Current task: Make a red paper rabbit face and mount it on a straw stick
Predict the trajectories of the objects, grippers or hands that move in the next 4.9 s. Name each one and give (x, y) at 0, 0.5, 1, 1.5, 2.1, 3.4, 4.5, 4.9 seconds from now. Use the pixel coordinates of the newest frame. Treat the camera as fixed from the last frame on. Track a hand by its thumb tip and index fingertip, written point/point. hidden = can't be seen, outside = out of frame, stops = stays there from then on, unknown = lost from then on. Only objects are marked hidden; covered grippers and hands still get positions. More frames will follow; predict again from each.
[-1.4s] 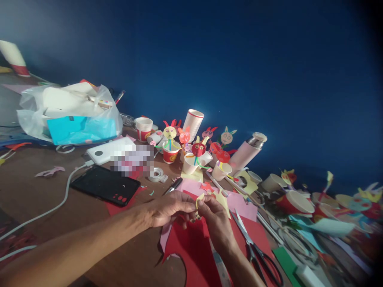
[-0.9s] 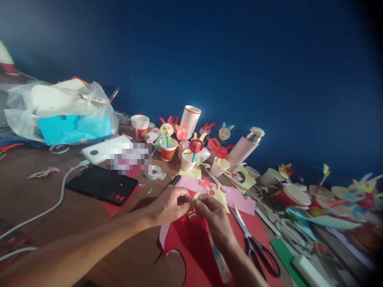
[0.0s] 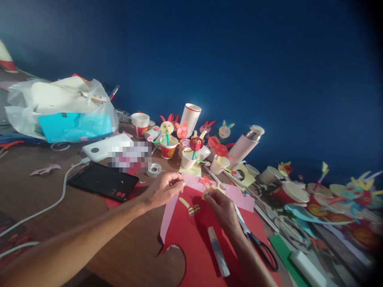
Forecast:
yellow paper rabbit ear: (206, 192) (196, 201) (179, 224) (177, 232) (182, 232) (184, 232) hidden hidden
white glue pen: (218, 251) (218, 251) hidden hidden (217, 251) (213, 234) (193, 241) (187, 236)
left hand: (184, 183)/(185, 190) (189, 192)/(192, 192) (180, 217)/(183, 203) (175, 221)/(185, 214) (177, 227)/(175, 233) (181, 267)/(183, 245) stops
right hand: (207, 194)/(206, 200) (196, 202)/(199, 209) (185, 229)/(184, 236) (187, 227)/(185, 231) (216, 230)/(216, 233) (219, 241)/(217, 238) (200, 253)/(193, 242) (203, 253)/(190, 242)

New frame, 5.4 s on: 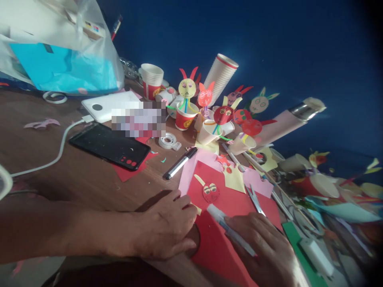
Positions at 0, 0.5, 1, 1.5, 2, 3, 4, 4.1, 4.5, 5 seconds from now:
white glue pen: (230, 230) (221, 220) (238, 215) (256, 227) (222, 219) (217, 226) (231, 225) (230, 225) (221, 230) (216, 230)
left hand: (197, 246)/(195, 223) (196, 246)/(195, 221) (196, 247)/(198, 223) (195, 246)/(197, 219) (194, 245)/(195, 224) (190, 232)/(193, 220) (191, 237)/(191, 220) stops
right hand: (234, 234)/(221, 223) (221, 220)/(218, 218) (235, 217)/(234, 209) (258, 229)/(249, 221) (218, 216)/(218, 217) (213, 227)/(212, 223) (227, 228)/(224, 218) (227, 228)/(223, 218) (218, 228)/(217, 222) (212, 225)/(211, 225)

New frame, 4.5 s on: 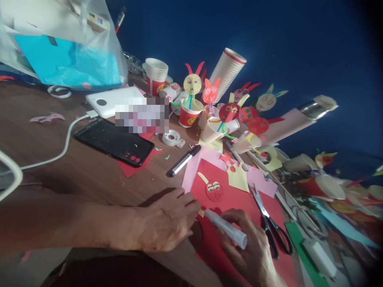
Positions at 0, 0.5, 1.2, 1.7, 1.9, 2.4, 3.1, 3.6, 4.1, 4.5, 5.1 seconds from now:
white glue pen: (226, 228) (220, 228) (218, 226) (221, 223) (216, 225) (216, 225) (220, 222) (226, 227) (225, 227) (222, 226) (221, 229)
right hand: (222, 225)/(222, 220) (216, 223)/(215, 223) (216, 223)/(211, 220) (219, 221)/(215, 216) (213, 223)/(210, 221) (214, 221)/(208, 218) (218, 220)/(215, 217) (224, 225)/(220, 222) (220, 224)/(217, 221) (217, 222)/(215, 220) (217, 225)/(214, 224)

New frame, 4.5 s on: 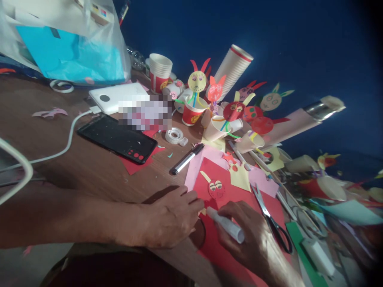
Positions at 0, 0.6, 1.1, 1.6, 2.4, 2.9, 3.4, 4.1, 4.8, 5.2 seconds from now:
yellow paper rabbit ear: (203, 211) hidden hidden (203, 215) (220, 191) (234, 172) (247, 175) (240, 174) (231, 178) (231, 181)
white glue pen: (226, 225) (224, 227) (224, 228) (263, 215) (274, 190) (272, 187) (271, 191) stops
left hand: (198, 231)/(196, 216) (198, 232)/(195, 219) (198, 231)/(196, 219) (202, 217)/(199, 213) (236, 183)/(238, 190) (233, 160)/(237, 168) (237, 177)/(242, 185) (217, 205)/(208, 212) (211, 210)/(217, 209) (212, 212)/(214, 212)
right hand: (221, 221)/(219, 218) (221, 223)/(218, 223) (221, 224)/(219, 224) (257, 220)/(258, 206) (282, 198)/(278, 189) (279, 191)/(280, 185) (245, 186)/(239, 196) (241, 176)/(238, 181) (232, 179)/(230, 185) (233, 185)/(234, 191)

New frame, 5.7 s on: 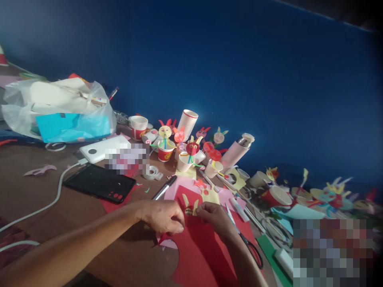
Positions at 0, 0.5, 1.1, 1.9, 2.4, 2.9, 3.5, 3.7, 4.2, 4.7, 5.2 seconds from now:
yellow paper rabbit ear: (196, 206) (206, 198) (210, 191) (210, 194) (209, 194) (208, 194) (207, 194) stops
red paper rabbit face: (191, 215) (201, 208) (200, 206) (200, 206) (198, 206) stops
left hand: (180, 229)/(181, 237) (202, 209)/(199, 208) (201, 202)/(200, 207) (203, 203)/(201, 207) (201, 202)/(201, 206) (200, 202)/(201, 206) (201, 202)/(201, 202) (201, 202)/(202, 202) (198, 201)/(198, 205) (199, 203)/(198, 206) (200, 201)/(200, 203)
right hand: (197, 209)/(200, 217) (205, 203)/(207, 210) (210, 195)/(208, 201) (210, 197)/(209, 207) (208, 198)/(207, 205) (207, 198)/(205, 205) (207, 198)/(205, 206) (208, 198)/(204, 205) (205, 201)/(203, 204) (204, 199)/(200, 205) (204, 200)/(200, 201)

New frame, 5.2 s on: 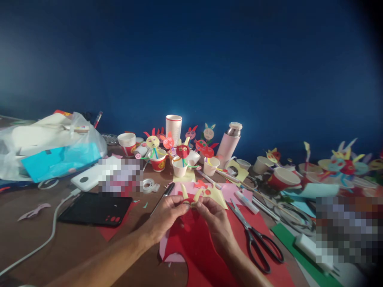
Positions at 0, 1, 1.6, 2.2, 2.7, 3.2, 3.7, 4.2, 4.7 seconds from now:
yellow paper rabbit ear: (199, 194) (199, 198) (198, 193) (198, 192) (200, 191) (195, 186) (193, 182) (193, 183) (189, 185)
red paper rabbit face: (191, 209) (192, 209) (191, 209) (190, 208) (191, 207) (186, 202) (186, 199) (187, 200) (185, 202)
left hand: (193, 205)/(196, 207) (193, 207)/(196, 207) (193, 204)/(193, 207) (191, 204)/(192, 208) (190, 201)/(193, 206) (182, 192)/(183, 195) (179, 190)/(183, 198) (179, 191)/(185, 198) (182, 193)/(184, 194)
right hand: (198, 203)/(196, 205) (197, 203)/(196, 206) (201, 201)/(197, 204) (198, 202)/(196, 206) (201, 200)/(197, 200) (196, 203)/(196, 213) (196, 203)/(196, 213) (198, 204)/(198, 212) (193, 205)/(194, 216)

